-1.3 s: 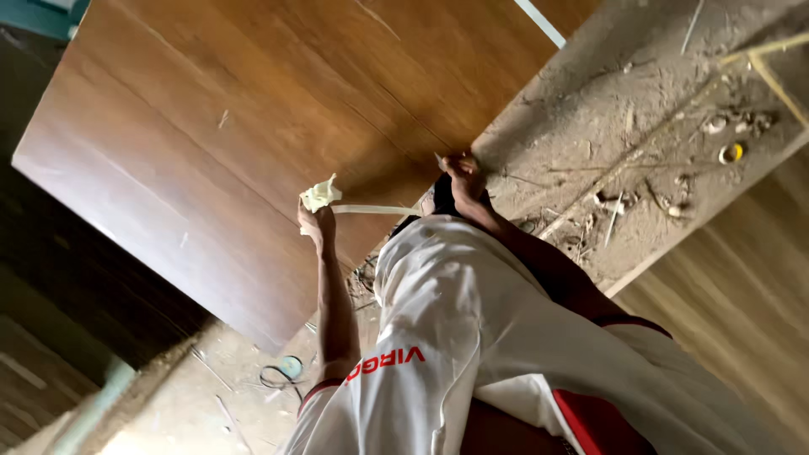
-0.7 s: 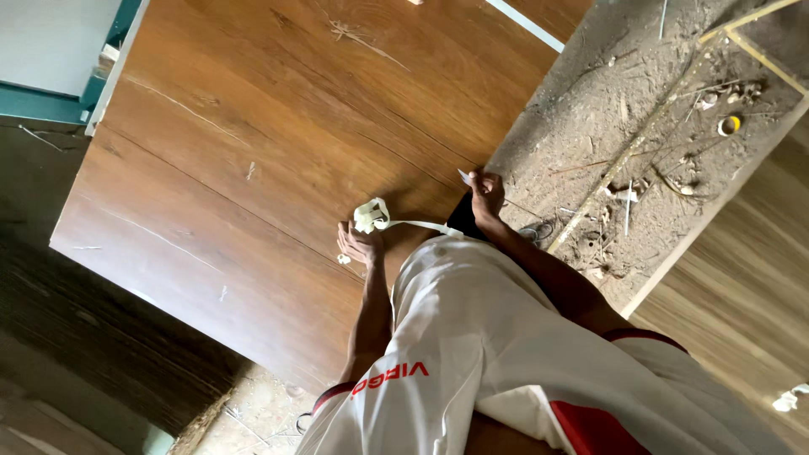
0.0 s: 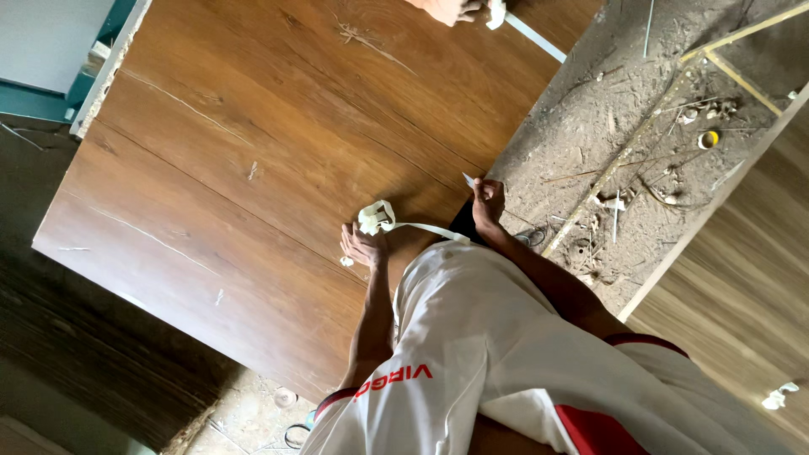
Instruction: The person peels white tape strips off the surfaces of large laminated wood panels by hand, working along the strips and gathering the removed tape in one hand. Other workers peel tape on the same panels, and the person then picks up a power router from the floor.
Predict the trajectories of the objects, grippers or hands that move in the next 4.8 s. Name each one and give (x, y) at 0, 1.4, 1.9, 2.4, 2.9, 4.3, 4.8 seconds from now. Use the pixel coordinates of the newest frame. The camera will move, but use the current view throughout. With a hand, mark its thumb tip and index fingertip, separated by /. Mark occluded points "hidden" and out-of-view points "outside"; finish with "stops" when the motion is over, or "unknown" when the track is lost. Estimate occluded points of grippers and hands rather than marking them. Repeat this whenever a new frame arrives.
crumpled wad of white tape: (375, 217) (344, 215) (337, 215) (341, 217) (350, 221) (364, 223) (361, 222)
small metal blade: (469, 181) (440, 176) (442, 176) (443, 176) (445, 176) (458, 178) (452, 171)
left hand: (372, 216)/(358, 218) (346, 209)/(338, 203) (339, 206)/(326, 206) (340, 214)/(333, 209) (352, 214)/(346, 217) (365, 219)/(354, 219) (363, 218)/(352, 214)
right hand: (475, 165)/(482, 170) (422, 190)/(459, 170) (414, 183)/(437, 168) (420, 184)/(452, 162) (449, 181)/(448, 173) (449, 177)/(456, 180) (447, 171)/(456, 167)

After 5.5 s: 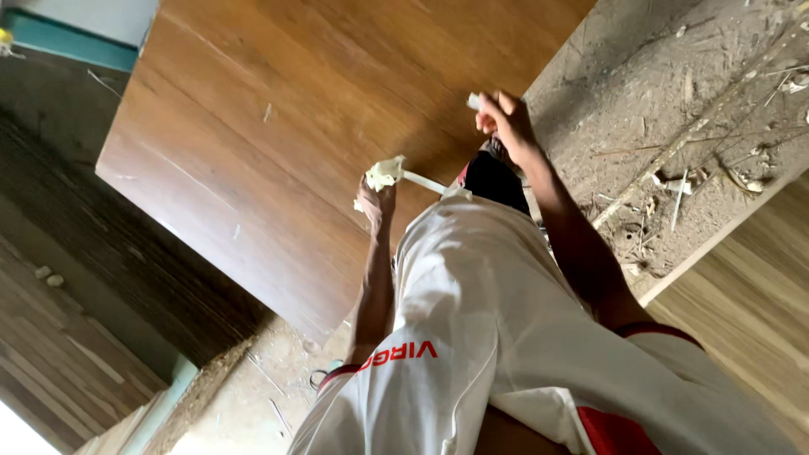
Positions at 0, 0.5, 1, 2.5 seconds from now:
crumpled wad of white tape: (384, 173) (475, 148) (570, 128) outside
small metal blade: (474, 101) (502, 166) hidden hidden
left hand: (393, 166)/(380, 159) (492, 140)/(491, 156) (604, 110)/(610, 91) outside
right hand: (483, 96)/(485, 111) (531, 156)/(520, 176) (596, 144)/(585, 150) outside

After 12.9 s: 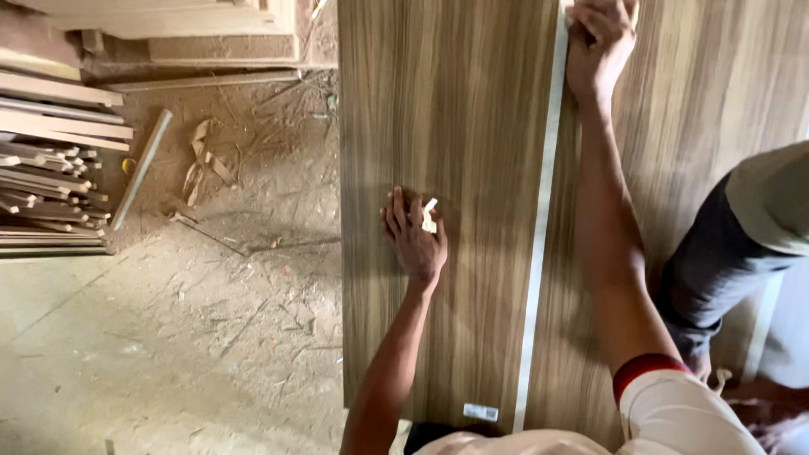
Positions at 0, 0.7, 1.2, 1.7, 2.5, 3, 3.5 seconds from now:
crumpled wad of white tape: (429, 216) (426, 159) (534, 68) (537, 83) (517, 91) (526, 110) (535, 127)
long white tape strip: (542, 215) (535, 219) (536, 205) (535, 211) (532, 210) (529, 228) (524, 250)
left hand: (432, 210)/(416, 195) (439, 153)/(439, 136) (551, 65)/(554, 43) (546, 75)/(557, 55) (521, 97)/(523, 67) unknown
right hand: (577, 13)/(568, 3) (560, 56)/(557, 49) (560, 80)/(558, 67) (580, 58)/(574, 38) (570, 101)/(555, 80) (566, 122)/(556, 101) (557, 139)/(551, 122)

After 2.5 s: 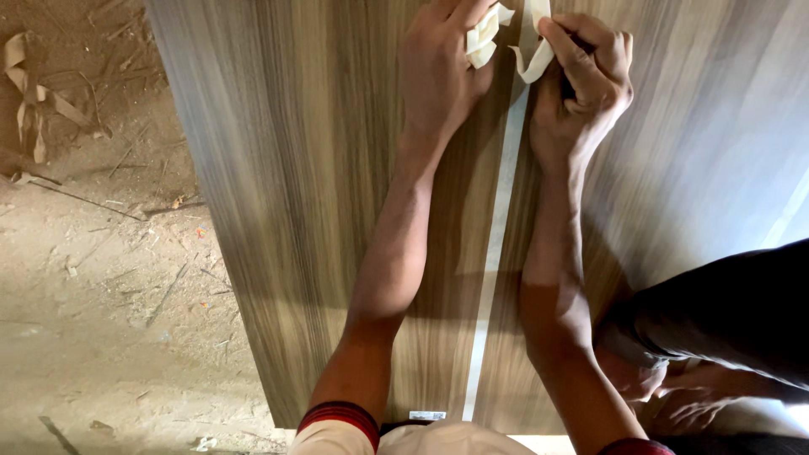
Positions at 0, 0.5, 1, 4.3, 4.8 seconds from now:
crumpled wad of white tape: (483, 35) (494, 63) (503, 88) hidden hidden
long white tape strip: (499, 215) (494, 237) (485, 255) (473, 308) (468, 293)
right hand: (558, 55)/(542, 24) (549, 88)/(541, 61) (535, 112)/(532, 95) (504, 218)/(525, 208) unknown

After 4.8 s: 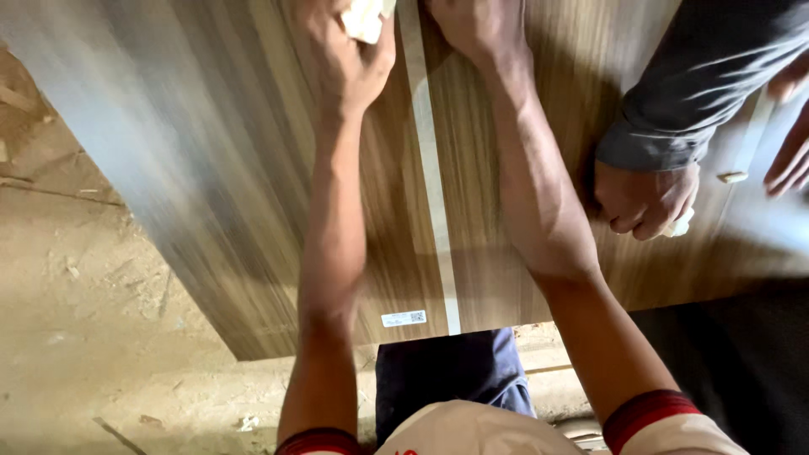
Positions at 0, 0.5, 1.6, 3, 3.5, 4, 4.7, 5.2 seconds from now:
crumpled wad of white tape: hidden hidden (278, 9) hidden hidden hidden (402, 92) (381, 122)
long white tape strip: (434, 166) (434, 165) (432, 167) hidden hidden hidden (435, 212) (418, 191)

